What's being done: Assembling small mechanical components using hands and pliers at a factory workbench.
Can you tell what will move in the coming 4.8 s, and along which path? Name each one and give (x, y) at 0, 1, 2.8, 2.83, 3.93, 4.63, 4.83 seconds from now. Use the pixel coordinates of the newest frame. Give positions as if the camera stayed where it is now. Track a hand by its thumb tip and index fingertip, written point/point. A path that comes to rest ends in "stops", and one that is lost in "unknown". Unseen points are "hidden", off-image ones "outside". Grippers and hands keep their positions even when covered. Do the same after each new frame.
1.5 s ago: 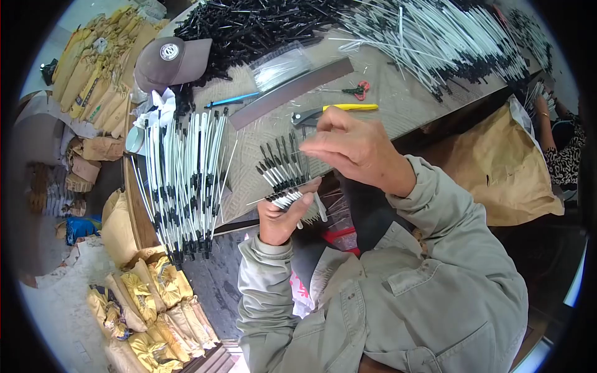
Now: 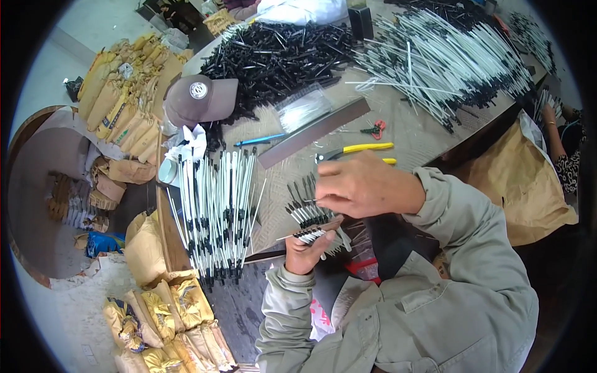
bundle of black and white umbrella ribs: (313, 222) (313, 222) (301, 232) (300, 233) (312, 223) stops
thin metal wire: (314, 200) (313, 202) hidden hidden (331, 202) (314, 195) (317, 196)
left hand: (332, 235)/(334, 223) (332, 234)/(334, 223) (329, 243)/(326, 237) (329, 242)/(325, 237) (325, 237)/(328, 225) stops
right hand: (327, 198)/(331, 195) (324, 204)/(314, 200) (313, 211)/(316, 208) (314, 212)/(316, 208) (359, 131)/(357, 126) (328, 189)/(328, 185) (329, 191)/(331, 186)

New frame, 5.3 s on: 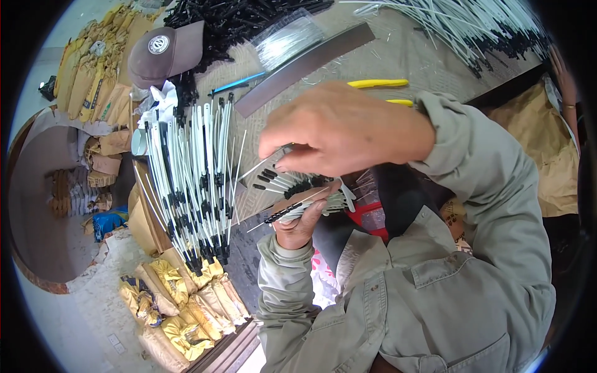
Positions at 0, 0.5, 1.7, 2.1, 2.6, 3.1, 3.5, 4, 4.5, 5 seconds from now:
bundle of black and white umbrella ribs: (298, 190) (305, 188) (307, 187) (304, 185) (309, 177) (317, 172) (311, 176) (309, 178) (313, 178) (309, 176)
thin metal wire: (261, 164) (275, 168) (314, 160) (303, 158) (301, 159) (311, 154) (309, 148) (315, 151) (317, 167) (320, 159)
left hand: (324, 203)/(324, 189) (323, 198)/(292, 161) (319, 203)/(285, 167) (324, 199)/(287, 159) (330, 195)/(313, 159) (342, 190)/(317, 154) (341, 191)/(306, 153) (341, 191)/(305, 156) (333, 191)/(334, 173) (330, 191)/(325, 170)
right hand: (286, 157)/(285, 149) (293, 156)/(294, 152) (346, 152)/(330, 145) (350, 160)/(329, 153) (348, 157)/(315, 156) (338, 158)/(330, 156) (364, 144)/(317, 156) (342, 154)/(332, 154) (342, 185)/(315, 171) (342, 162)/(312, 156)

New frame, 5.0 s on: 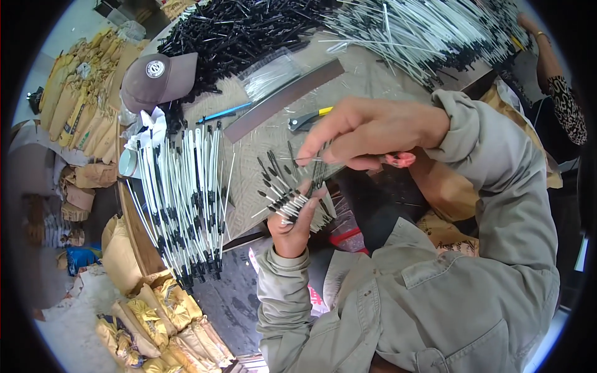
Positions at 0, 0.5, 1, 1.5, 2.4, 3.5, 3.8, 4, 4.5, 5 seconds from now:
bundle of black and white umbrella ribs: (294, 191) (292, 194) (288, 199) (296, 189) (288, 195) (290, 197) (289, 198) (290, 196) (289, 209) (296, 187)
thin metal wire: (312, 159) (323, 165) hidden hidden (283, 176) (277, 174) (277, 175) (277, 173) hidden hidden
left hand: (314, 203)/(308, 185) (308, 206)/(309, 193) (296, 207)/(298, 197) (303, 203)/(304, 192) (303, 208)/(300, 192) (311, 208)/(308, 192) (309, 209)/(309, 194) (311, 207)/(311, 193) (303, 213)/(302, 200) (309, 202)/(313, 188)
right hand: (332, 156)/(304, 159) (318, 103)/(315, 99) (298, 170)/(288, 167) (309, 173)/(304, 168) (305, 179)/(291, 177) (293, 182)/(279, 177) (293, 180)/(282, 176) (290, 179)/(288, 174) (279, 181)/(282, 176) (286, 170)/(273, 167)

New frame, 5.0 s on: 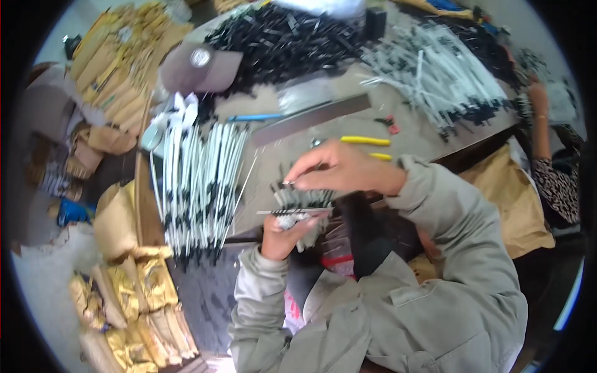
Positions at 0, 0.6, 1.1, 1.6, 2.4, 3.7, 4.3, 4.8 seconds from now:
bundle of black and white umbrella ribs: (302, 205) (297, 213) (296, 214) (295, 217) (293, 221) (290, 221) (293, 220) (274, 243)
thin metal wire: hidden (287, 193) (286, 189) (281, 195) (276, 205) (273, 203) (275, 203) (282, 207)
left hand: (311, 221)/(316, 210) (309, 227)/(313, 216) (312, 229)/(316, 218) (311, 234)/(314, 224) (306, 241)/(312, 229) (314, 236)/(320, 229) (312, 234)/(318, 225) (294, 218)/(296, 215)
right hand: (298, 188)/(287, 183) (296, 194)/(292, 193) (293, 193)/(293, 190) (287, 198)/(283, 195) (287, 210)/(281, 203) (285, 206)/(283, 201) (290, 206)/(286, 199) (283, 208)/(293, 200)

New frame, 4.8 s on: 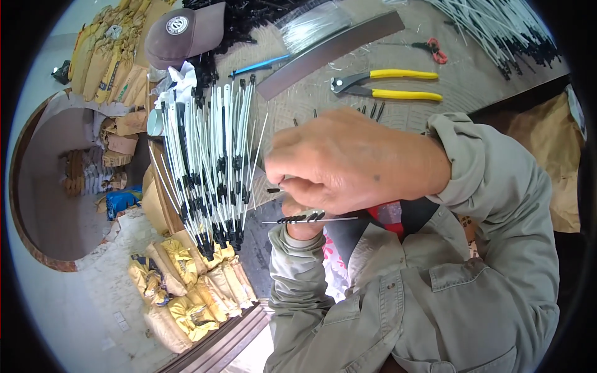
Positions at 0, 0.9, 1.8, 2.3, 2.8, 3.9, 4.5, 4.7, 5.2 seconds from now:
bundle of black and white umbrella ribs: (303, 210) (326, 176) (308, 185) (300, 190) (325, 194) (338, 159) (323, 173) (321, 171) (334, 161)
thin metal wire: (301, 175) (318, 168) (292, 179) (289, 178) hidden (307, 156) (306, 162) (305, 164) (304, 168)
left hand: (325, 177)/(328, 173) (336, 204)/(336, 190) (343, 198)/(343, 189) (344, 195)/(343, 184) (347, 201)/(357, 191) (358, 179)/(304, 143) (346, 188)/(291, 149) (347, 186)/(293, 148) (358, 182)/(307, 144)
right hand: (298, 183)/(310, 172) (408, 60)/(405, 47) (342, 178)/(344, 169) (336, 188)/(347, 172) (342, 184)/(292, 178) (347, 149)/(296, 150) (326, 165)/(319, 167) (325, 171)/(321, 165) (350, 166)/(312, 157)

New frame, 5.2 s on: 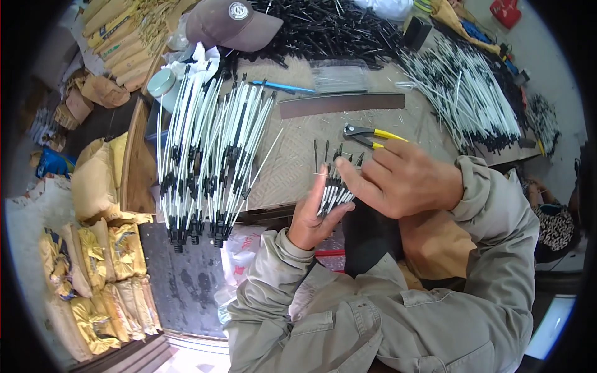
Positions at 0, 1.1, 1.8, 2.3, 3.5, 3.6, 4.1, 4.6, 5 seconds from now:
bundle of black and white umbrella ribs: (336, 185) (330, 187) (318, 198) (317, 198) (320, 195) (324, 195) (342, 197) (341, 202) (341, 207)
thin metal wire: (334, 175) (325, 177) (334, 168) (327, 177) (320, 180) (327, 183) (347, 195) (346, 209) (339, 235)
left hand: (347, 208)/(320, 164) (337, 204)/(324, 173) (333, 218)/(332, 205) (331, 223)/(328, 206) (339, 227)/(344, 216) (341, 226)/(347, 215) (355, 225)/(363, 214) (353, 234)/(364, 220) (350, 242)/(358, 222)
right hand: (371, 183)/(349, 167) (392, 132)/(375, 122) (347, 183)/(329, 165) (346, 186)/(329, 176) (335, 188)/(330, 179) (334, 188)/(329, 179) (374, 169)/(362, 159) (342, 200)/(324, 173) (339, 194)/(322, 169)

